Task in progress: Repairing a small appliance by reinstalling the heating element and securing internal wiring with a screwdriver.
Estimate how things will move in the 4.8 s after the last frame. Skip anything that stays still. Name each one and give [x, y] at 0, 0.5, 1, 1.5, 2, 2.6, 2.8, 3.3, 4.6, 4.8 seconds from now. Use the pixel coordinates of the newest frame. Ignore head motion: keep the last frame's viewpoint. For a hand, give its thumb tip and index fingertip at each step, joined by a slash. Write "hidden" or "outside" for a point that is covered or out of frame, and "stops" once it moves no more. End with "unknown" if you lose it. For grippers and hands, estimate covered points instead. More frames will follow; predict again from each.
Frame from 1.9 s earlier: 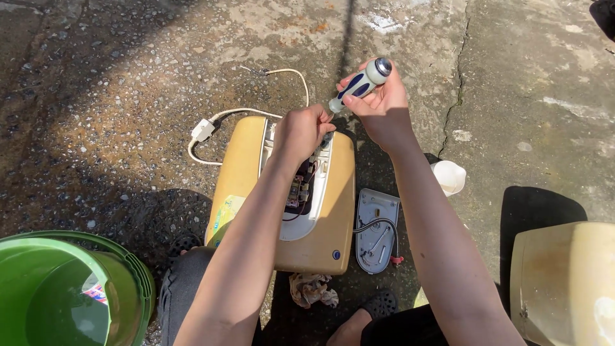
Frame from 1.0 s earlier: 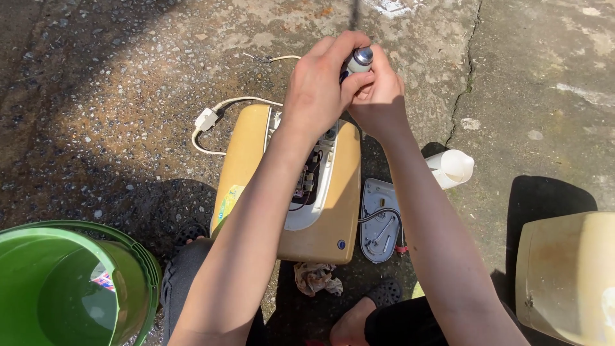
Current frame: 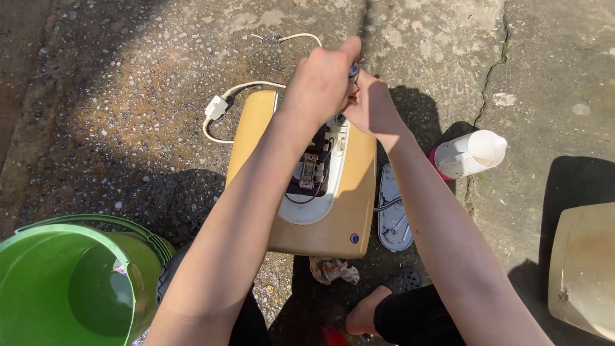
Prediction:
white and blue screwdriver: [353, 73] [343, 79] [334, 57] [352, 67] [348, 66] [340, 65] [326, 54] [297, 84] [280, 104] [234, 145]
left hand: [327, 79]/[344, 59] [357, 89]/[362, 66] [347, 65]/[355, 37] [365, 78]/[367, 52] [354, 79]/[363, 52] [338, 78]/[351, 42] [334, 66]/[330, 33] [309, 77]/[281, 37] [301, 107]/[299, 113] [240, 132]/[252, 144]
right hand: [336, 98]/[343, 89] [336, 95]/[342, 73] [309, 153]/[324, 127] [313, 156]/[325, 123] [313, 155]/[328, 121] [313, 154]/[327, 119] [326, 154]/[339, 115] [318, 192]/[321, 166] [337, 230]/[332, 195] [331, 211]/[332, 181]

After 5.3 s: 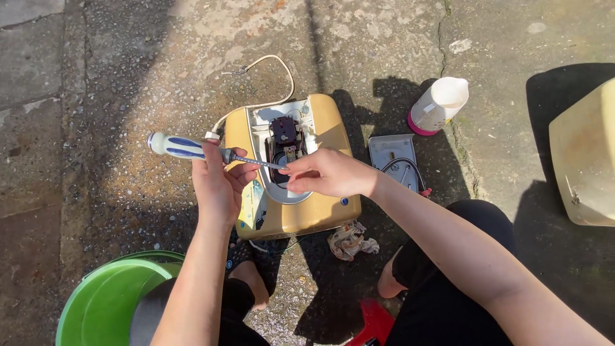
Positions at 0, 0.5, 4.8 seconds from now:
white and blue screwdriver: [200, 151] [241, 147] [395, 194]
left hand: [204, 147]/[219, 143] [272, 146]/[268, 136] unknown
right hand: [294, 183]/[283, 172] [324, 139]/[320, 157] [405, 199]/[404, 193]

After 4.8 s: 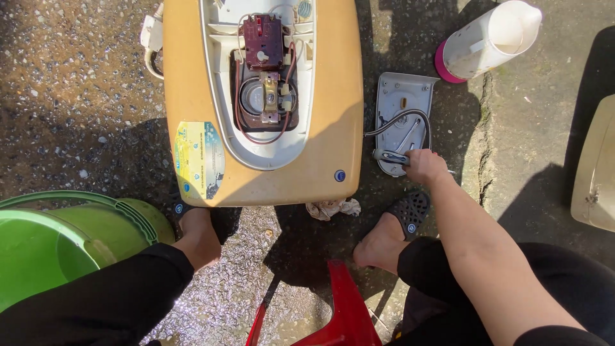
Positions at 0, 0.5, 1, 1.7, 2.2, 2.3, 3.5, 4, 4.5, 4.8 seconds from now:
white and blue screwdriver: [396, 158] [466, 52] [352, 80] [337, 76] [328, 68] [323, 59] outside outside outside outside
right hand: [406, 167]/[406, 158] [458, 75]/[456, 63] [351, 94]/[354, 60] [350, 92]/[348, 60] [341, 80]/[336, 53] [336, 73]/[332, 47] [277, 22]/[277, 20] [265, 1]/[269, 8] [272, 3]/[287, 23] [283, 17]/[289, 14]

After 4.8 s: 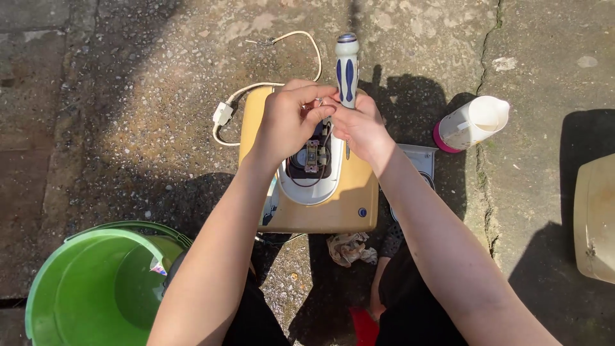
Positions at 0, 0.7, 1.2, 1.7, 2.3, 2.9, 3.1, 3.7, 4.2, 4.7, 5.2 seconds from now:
white and blue screwdriver: [347, 82] [366, 85] [353, 111] [352, 107] [346, 95] [378, 94] [370, 104] [366, 90] [352, 89] [357, 89] [350, 90]
small metal screw: hidden hidden hidden hidden hidden [351, 128] [341, 141] hidden hidden hidden hidden
left hand: [331, 107]/[335, 86] [293, 111]/[294, 101] [264, 133]/[261, 142] [253, 136]/[257, 140] [304, 119]/[303, 107] [332, 144]/[330, 134] [337, 144]/[337, 129] [269, 109]/[265, 108] [296, 112]/[297, 110] [291, 123]/[291, 123] [284, 125]/[285, 123]
right hand: [325, 103]/[329, 102] [339, 100]/[342, 100] [343, 125]/[352, 128] [343, 122]/[349, 126] [331, 108]/[336, 114] [345, 137]/[350, 125] [338, 148]/[338, 135] [342, 101]/[345, 102] [330, 102]/[333, 104] [335, 99]/[338, 101] [329, 101]/[333, 103]

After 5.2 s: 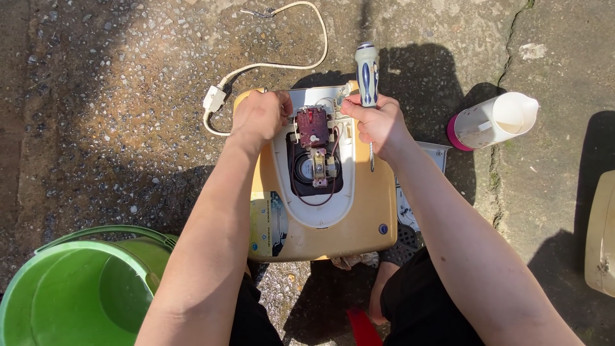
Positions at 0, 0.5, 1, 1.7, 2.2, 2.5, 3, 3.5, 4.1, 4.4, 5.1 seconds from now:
white and blue screwdriver: [367, 88] [371, 86] [373, 86] [371, 85] [371, 86] [368, 87] [333, 87] [272, 78] [302, 70] [230, 36] [281, 90]
left hand: [285, 122]/[286, 120] [276, 107]/[277, 112] [286, 121]/[291, 123] [289, 122]/[294, 116] [287, 126]/[290, 113] [284, 125]/[287, 114] [341, 90]/[320, 84] [256, 50]/[255, 60] [322, 73]/[293, 70] [240, 30]/[198, 22] [287, 108]/[280, 81]
right hand: [341, 102]/[345, 103] [344, 100]/[347, 101] [345, 99]/[349, 100] [344, 99]/[348, 100] [346, 100]/[349, 101] [343, 100]/[346, 102] [318, 116]/[332, 116] [308, 127]/[333, 134] [337, 111]/[351, 125] [359, 117]/[363, 115] [312, 155]/[311, 153]

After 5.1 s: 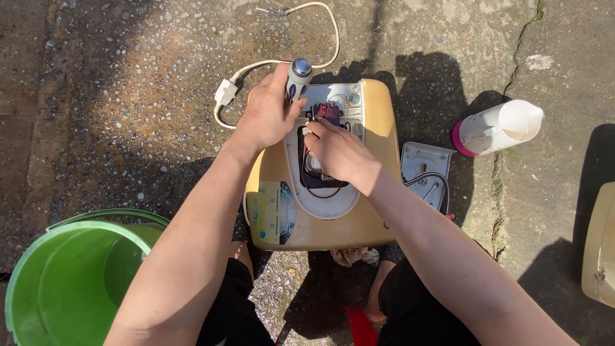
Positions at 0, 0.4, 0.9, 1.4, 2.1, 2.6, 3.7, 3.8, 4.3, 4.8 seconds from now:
white and blue screwdriver: [298, 84] [302, 74] [311, 77] [312, 75] [297, 70] [293, 71] [312, 73] [317, 71] [306, 74] [299, 69]
left hand: [303, 102]/[297, 75] [315, 90]/[299, 60] [320, 91]/[310, 66] [320, 90]/[310, 64] [312, 83]/[295, 64] [308, 84]/[290, 65] [312, 89]/[315, 35] [332, 77]/[321, 40] [322, 70]/[320, 53] [319, 68]/[306, 44]
right hand: [323, 150]/[321, 147] [322, 147]/[327, 157] [325, 151]/[328, 158] [325, 150]/[329, 159] [323, 155]/[319, 155] [326, 157]/[322, 159] [314, 149]/[325, 158] [315, 149]/[322, 156] [317, 146]/[319, 154] [351, 103]/[351, 97]

